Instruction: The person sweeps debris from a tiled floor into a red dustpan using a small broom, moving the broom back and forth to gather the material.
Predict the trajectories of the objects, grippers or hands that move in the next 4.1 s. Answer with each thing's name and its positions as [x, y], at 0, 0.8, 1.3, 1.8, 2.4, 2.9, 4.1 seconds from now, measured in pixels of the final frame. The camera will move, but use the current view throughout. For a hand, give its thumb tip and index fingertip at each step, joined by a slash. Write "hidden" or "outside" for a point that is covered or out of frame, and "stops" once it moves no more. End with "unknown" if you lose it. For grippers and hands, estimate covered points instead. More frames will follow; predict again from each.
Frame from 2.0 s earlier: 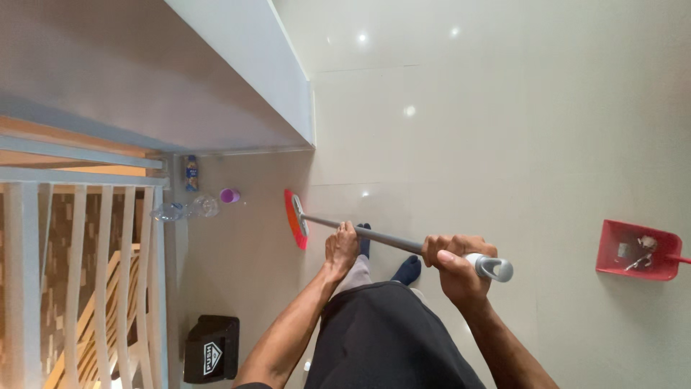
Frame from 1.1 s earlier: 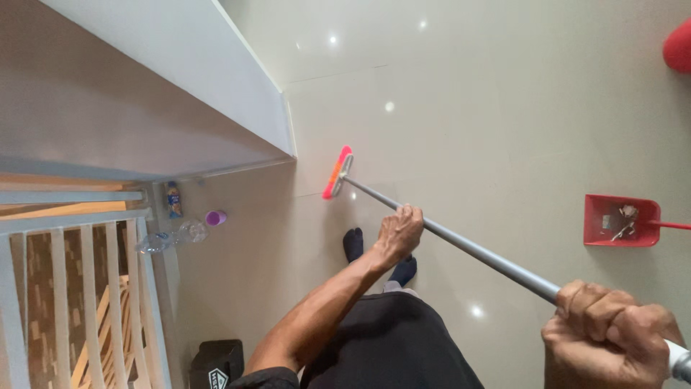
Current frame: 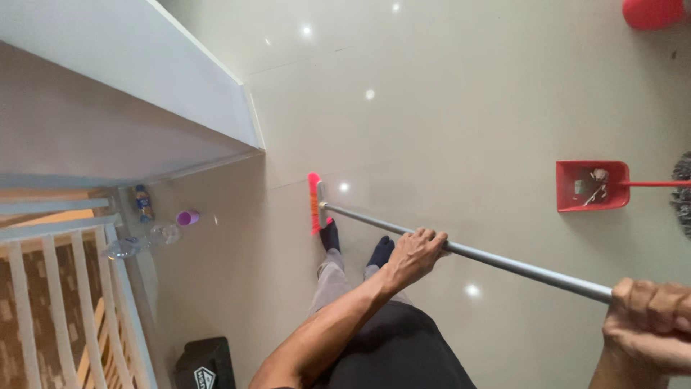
pink broom with gray handle: [453, 247] [433, 244] [381, 219] [472, 233] [365, 266] [421, 243] [520, 156]
left hand: [447, 251]/[441, 241] [422, 238]/[419, 230] [365, 219]/[363, 200] [464, 227]/[460, 217] [357, 269]/[355, 257] [410, 233]/[410, 220] [496, 162]/[493, 157]
right hand: outside/[671, 326] [551, 303]/[577, 323] [499, 223]/[500, 247] [642, 282]/[646, 308] [450, 230]/[466, 245] [527, 258]/[539, 299] outside

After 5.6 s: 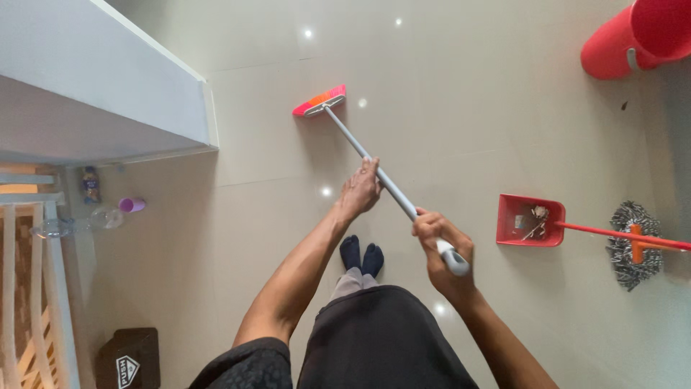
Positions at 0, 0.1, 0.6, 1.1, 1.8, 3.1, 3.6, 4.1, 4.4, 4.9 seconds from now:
pink broom with gray handle: [385, 180] [400, 190] [449, 239] [364, 225] [447, 200] [442, 224] [535, 239] [459, 192] [530, 239] [499, 202]
left hand: [381, 181]/[374, 158] [399, 197]/[392, 173] [439, 242]/[440, 232] [359, 233]/[359, 228] [430, 196]/[438, 190] [420, 222]/[420, 214] [511, 237]/[509, 223] [435, 189]/[433, 165] [510, 234]/[497, 225] [474, 195]/[475, 176]
right hand: [423, 226]/[424, 240] [446, 240]/[442, 257] [655, 311]/[638, 325] [452, 170]/[452, 198] [678, 250]/[618, 286] [571, 254]/[569, 279] outside [521, 255]/[535, 259] [674, 314]/[672, 331] [638, 291]/[612, 294]

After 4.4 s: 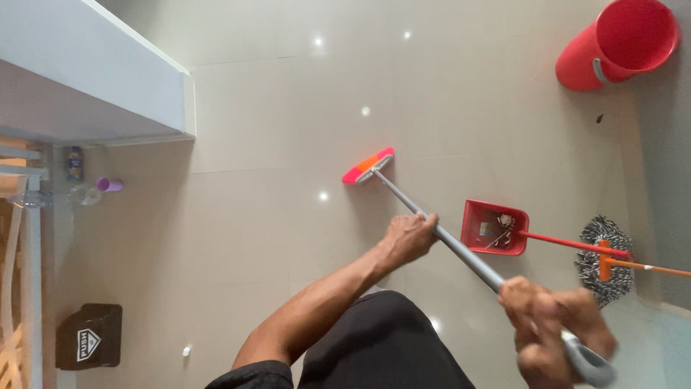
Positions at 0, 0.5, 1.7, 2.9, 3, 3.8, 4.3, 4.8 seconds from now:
pink broom with gray handle: [445, 236] [417, 200] [345, 240] [351, 246] [361, 246] [398, 214] [462, 250] [442, 214]
left hand: [440, 233]/[429, 225] [410, 195]/[412, 178] [338, 248]/[340, 238] [344, 247]/[347, 237] [355, 244]/[357, 236] [382, 212]/[388, 208] [444, 241]/[444, 235] [445, 209]/[429, 199]
right hand: [545, 302]/[544, 320] [502, 278]/[489, 283] [407, 196]/[405, 213] [408, 232]/[411, 262] [419, 237]/[426, 267] [499, 237]/[496, 251] [590, 298]/[576, 317] [485, 266]/[490, 285]

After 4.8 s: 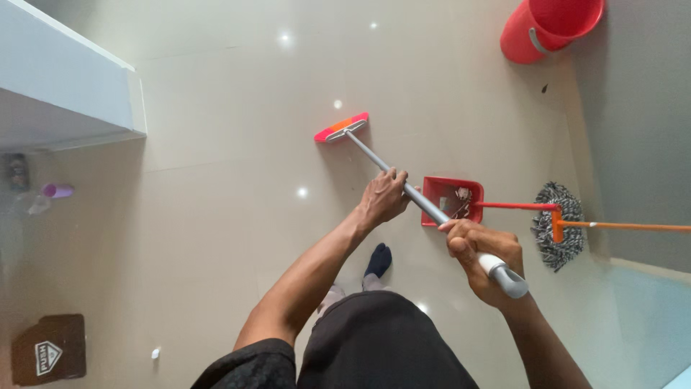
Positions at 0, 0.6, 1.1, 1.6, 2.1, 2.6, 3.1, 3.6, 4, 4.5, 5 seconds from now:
pink broom with gray handle: [412, 193] [325, 212] [327, 239] [276, 284] [336, 238] [289, 267] [274, 284] [304, 225] [308, 252] [356, 214] [367, 209]
left hand: [417, 190]/[401, 182] [322, 260]/[311, 256] [310, 318]/[308, 327] outside [268, 317]/[286, 323] [213, 362]/[203, 387] [147, 383]/[187, 381] [268, 338]/[281, 332] [307, 378]/[309, 340] [374, 212]/[373, 198] [373, 209]/[371, 199]
right hand: [452, 239]/[459, 258] [328, 218]/[325, 189] [325, 231]/[340, 225] [278, 269]/[299, 275] [341, 223]/[357, 227] [295, 246]/[311, 256] [286, 263]/[299, 272] [307, 210]/[320, 209] [316, 229]/[321, 231] [353, 289]/[388, 220] [439, 261]/[444, 267]

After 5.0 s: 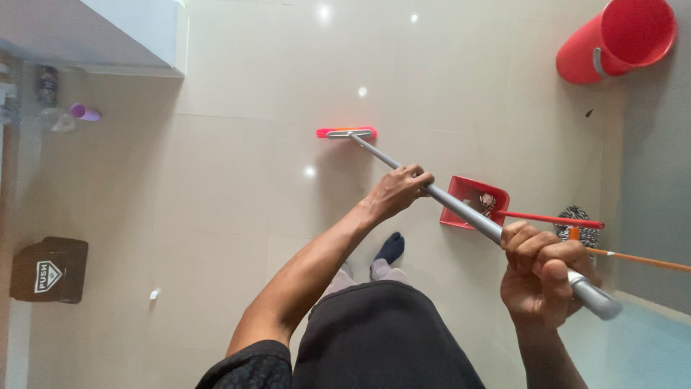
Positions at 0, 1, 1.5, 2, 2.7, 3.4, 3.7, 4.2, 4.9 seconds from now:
pink broom with gray handle: [437, 193] [429, 241] [379, 213] [443, 209] [415, 182] [458, 208] [432, 180] [432, 182] [465, 231]
left hand: [428, 195]/[428, 184] [417, 240]/[415, 228] [371, 219]/[361, 212] [435, 214]/[426, 203] [402, 181]/[401, 164] [447, 205]/[445, 189] [428, 175]/[422, 159] [430, 182]/[420, 161] [445, 228]/[449, 218]
right hand: [547, 263]/[541, 270] [672, 331]/[645, 337] [519, 204]/[504, 237] [631, 265]/[572, 281] [492, 265]/[494, 268] [597, 330]/[574, 350] [466, 258]/[464, 270] [462, 233]/[456, 256] [573, 316]/[555, 348]

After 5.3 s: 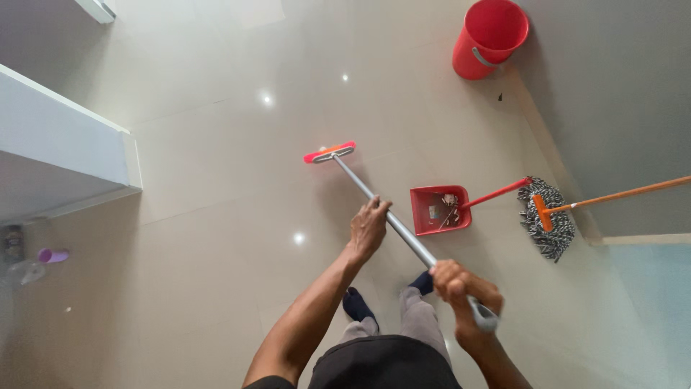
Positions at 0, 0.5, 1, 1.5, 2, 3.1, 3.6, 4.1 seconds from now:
pink broom with gray handle: [393, 220] [397, 242] [362, 266] [327, 285] [381, 265] [400, 222] [414, 245] [418, 233]
left hand: [387, 212]/[390, 204] [386, 238]/[391, 229] [352, 270]/[352, 263] [317, 288]/[320, 280] [376, 264]/[375, 260] [396, 224]/[394, 211] [410, 250]/[408, 237] [408, 240]/[408, 232]
right hand: [454, 281]/[453, 302] [447, 290]/[451, 314] [499, 270]/[492, 271] [394, 267]/[407, 286] [467, 272]/[479, 294] [447, 246]/[451, 269] [598, 292]/[588, 315] [548, 202]/[552, 221]

